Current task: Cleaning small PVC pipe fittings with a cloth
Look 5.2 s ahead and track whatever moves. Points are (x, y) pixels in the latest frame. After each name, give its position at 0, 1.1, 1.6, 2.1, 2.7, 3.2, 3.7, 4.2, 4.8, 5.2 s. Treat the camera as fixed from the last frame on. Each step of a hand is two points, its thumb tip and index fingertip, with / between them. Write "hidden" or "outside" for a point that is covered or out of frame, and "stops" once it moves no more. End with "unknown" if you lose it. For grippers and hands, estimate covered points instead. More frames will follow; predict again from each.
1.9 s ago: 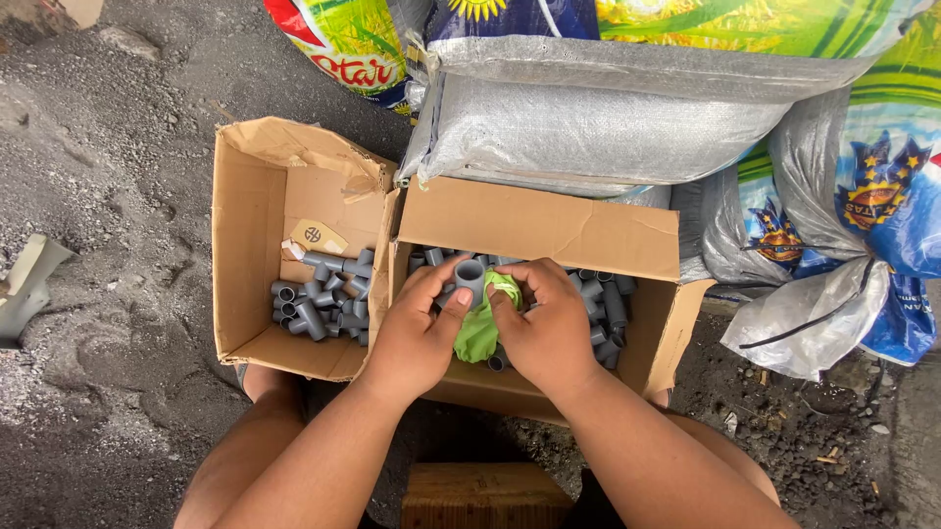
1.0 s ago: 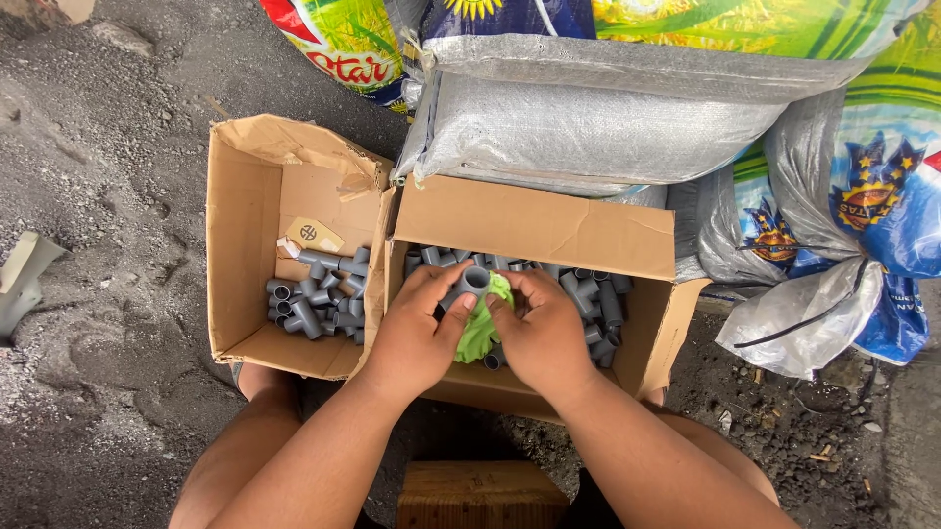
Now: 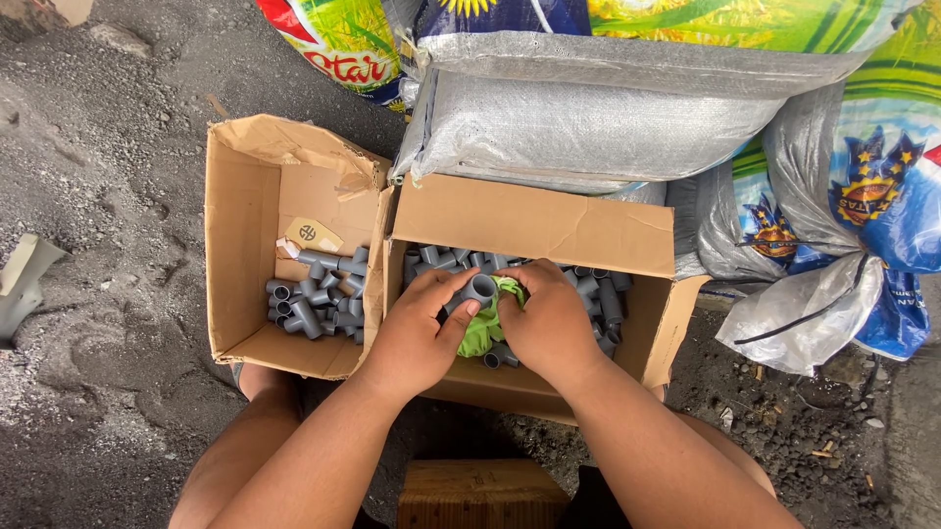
green cloth: (484, 323) (471, 319) (469, 331) (469, 326) (469, 335) (468, 331) (474, 323) (478, 317) (460, 334) (466, 328)
gray PVC tee fitting: (475, 292) (446, 276) (449, 322) (450, 313) (448, 303) (445, 310) (450, 316) (457, 325) (458, 306) (458, 318)
left hand: (469, 302)/(477, 270) (435, 266)/(439, 256) (429, 274)/(439, 281) (442, 271)/(464, 284) (473, 298)/(465, 273) (478, 308)/(455, 262) (484, 320)/(467, 267) (475, 353)/(471, 275) (463, 339)/(472, 274) (465, 337)/(474, 271)
right hand: (510, 292)/(499, 273) (484, 295)/(480, 276) (475, 318)/(462, 293) (478, 301)/(464, 276) (482, 307)/(468, 285) (476, 305)/(458, 292) (481, 309)/(468, 292) (482, 302)/(473, 288) (453, 333)/(448, 324) (460, 323)/(454, 312)

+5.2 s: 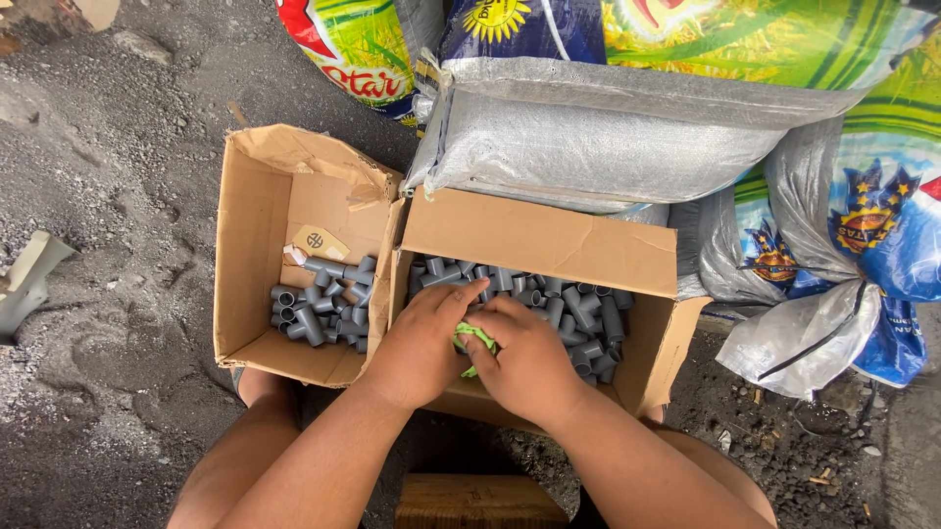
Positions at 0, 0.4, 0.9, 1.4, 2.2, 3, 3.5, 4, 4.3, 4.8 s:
green cloth: (473, 339) (483, 322) (483, 322) (473, 335) (465, 346) (479, 337) (475, 339) (473, 341) (483, 336) (486, 330)
gray PVC tee fitting: (465, 329) (471, 332) (472, 326) (447, 301) (446, 306) (451, 325) (449, 326) (450, 324) (455, 332) (458, 330)
left hand: (471, 348)/(483, 283) (474, 346)/(484, 277) (478, 350)/(479, 274) (457, 326)/(437, 271) (440, 277)/(446, 260) (461, 293)/(461, 283) (458, 290)/(461, 285) (446, 280)/(459, 294) (463, 292)/(464, 303) (461, 291)/(462, 302)
right hand: (468, 334)/(462, 324) (483, 317)/(477, 308) (488, 309)/(478, 298) (476, 315)/(467, 302) (468, 335)/(461, 311) (478, 324)/(469, 303) (469, 328)/(465, 309) (463, 329)/(457, 309) (480, 309)/(475, 293) (488, 304)/(483, 286)

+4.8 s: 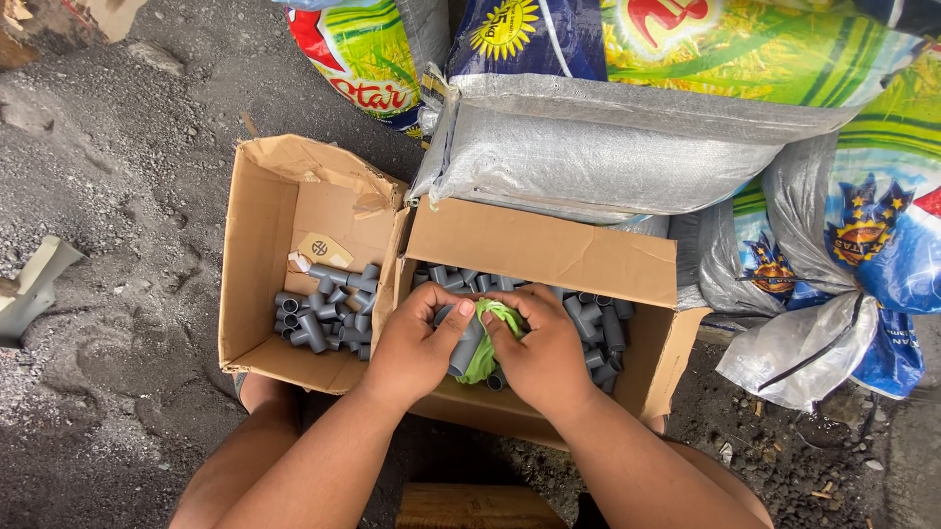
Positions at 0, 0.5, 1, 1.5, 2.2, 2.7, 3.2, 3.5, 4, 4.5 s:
right hand: (491, 312)/(487, 294) (487, 316)/(484, 297) (484, 323)/(482, 303) (467, 338)/(466, 317) (472, 330)/(468, 308) (472, 340)/(469, 308) stops

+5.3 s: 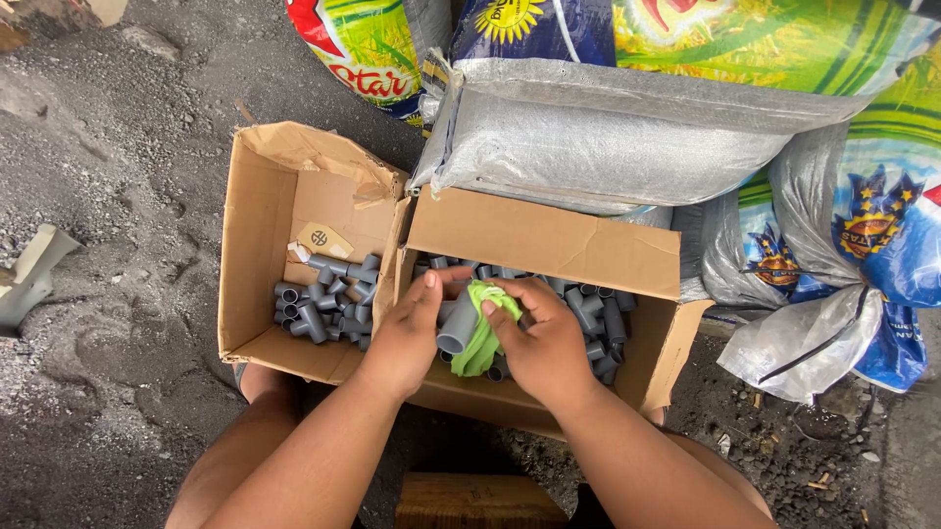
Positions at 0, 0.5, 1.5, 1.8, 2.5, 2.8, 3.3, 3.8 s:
green cloth: (484, 328) (469, 346) (477, 339) (483, 331) (476, 338) (463, 351) (476, 340) (529, 335)
gray PVC tee fitting: (457, 320) (459, 301) (463, 318) (468, 329) (451, 313) (446, 302) (394, 301) (351, 314)
left hand: (433, 272)/(471, 274) (450, 289)/(462, 276) (441, 291)/(469, 265) (465, 290)/(492, 275) (412, 272)/(473, 282) (399, 265)/(460, 284) (374, 272)/(392, 286) (345, 305)/(332, 318)
right hand: (491, 305)/(488, 283) (471, 327)/(470, 303) (476, 319)/(474, 299) (490, 308)/(483, 289) (481, 325)/(474, 302) (471, 358)/(448, 335) (494, 330)/(489, 305) (569, 280)/(577, 264)

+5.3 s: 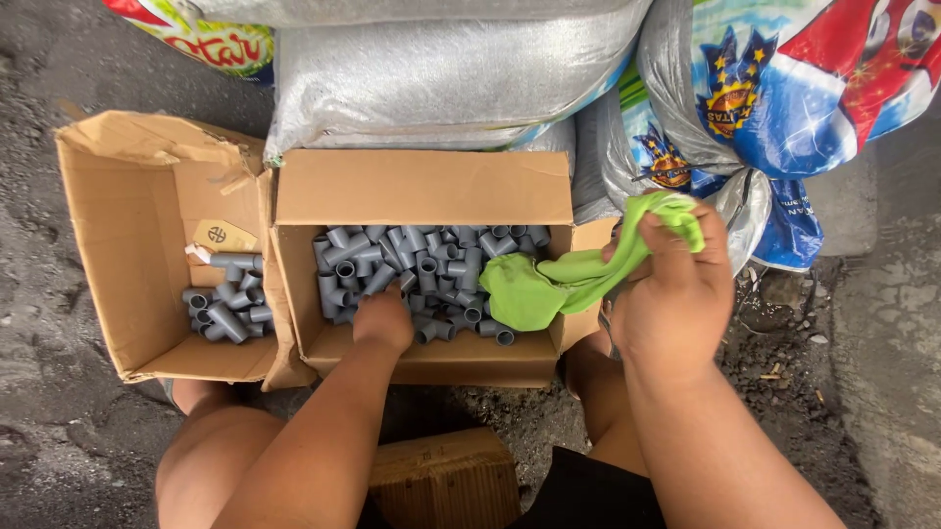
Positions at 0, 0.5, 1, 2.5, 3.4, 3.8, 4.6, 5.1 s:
green cloth: (581, 273) (513, 295) (426, 283) (336, 277) (353, 275) (342, 275) (334, 296) (346, 284)
gray PVC tee fitting: (379, 282) (414, 275) (394, 285) (296, 268) (313, 275) (308, 271) (311, 285) (297, 271)
left hand: (393, 322)/(396, 282) (414, 274)/(381, 236) (384, 252)/(391, 225) (277, 267)/(293, 219) (284, 268)/(308, 238) (277, 266)/(301, 236) (284, 257)/(320, 233) (313, 278)/(304, 238)
right hand: (650, 224)/(662, 217) (509, 252)/(514, 228) (416, 287)/(418, 258) (332, 271)/(316, 246) (345, 263)/(350, 252) (335, 273)/(329, 259) (331, 293)/(311, 269) (348, 275)/(335, 256)

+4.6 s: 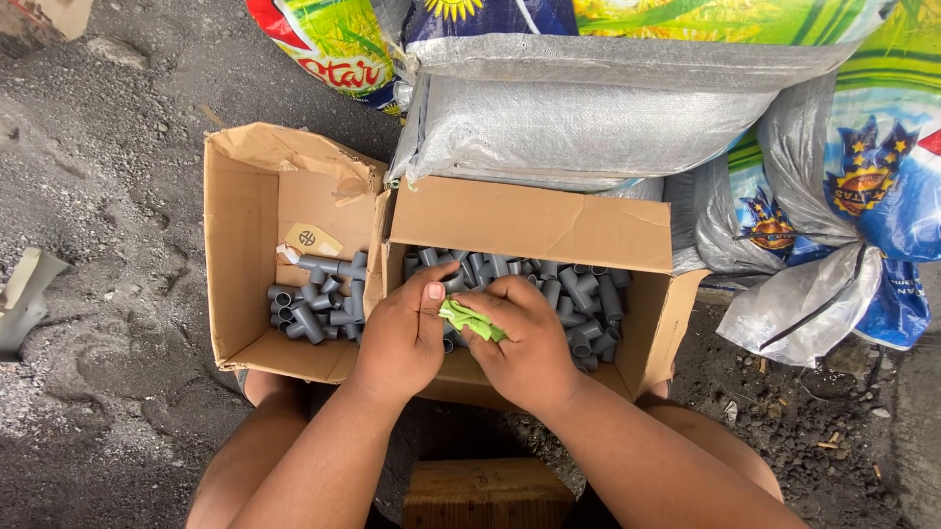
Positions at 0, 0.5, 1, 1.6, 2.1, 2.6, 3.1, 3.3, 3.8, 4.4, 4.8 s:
green cloth: (470, 319) (481, 309) (474, 313) (469, 312) (472, 309) (483, 304) (475, 312) (494, 301) (488, 298) stops
gray PVC tee fitting: (448, 306) (436, 291) (427, 287) (436, 281) (438, 276) (451, 264) (449, 262) (447, 262) (451, 266) (459, 274) (451, 274)
left hand: (432, 278)/(458, 258) (451, 300)/(444, 261) (433, 302)/(431, 260) (412, 277)/(436, 243) (424, 287)/(414, 233) (442, 289)/(439, 242) (439, 288)/(447, 249) (441, 287)/(442, 250) (448, 294)/(450, 257) (448, 294)/(445, 253) (446, 292)/(449, 272)
right hand: (465, 315)/(455, 292) (482, 301)/(476, 282) (457, 309)/(459, 293) (471, 313)/(460, 298) (471, 308)/(463, 288) (486, 297)/(484, 282) (473, 311)/(469, 296) (500, 287)/(497, 271) (490, 293)/(488, 278) (493, 280)/(489, 263) (496, 287)/(491, 267)

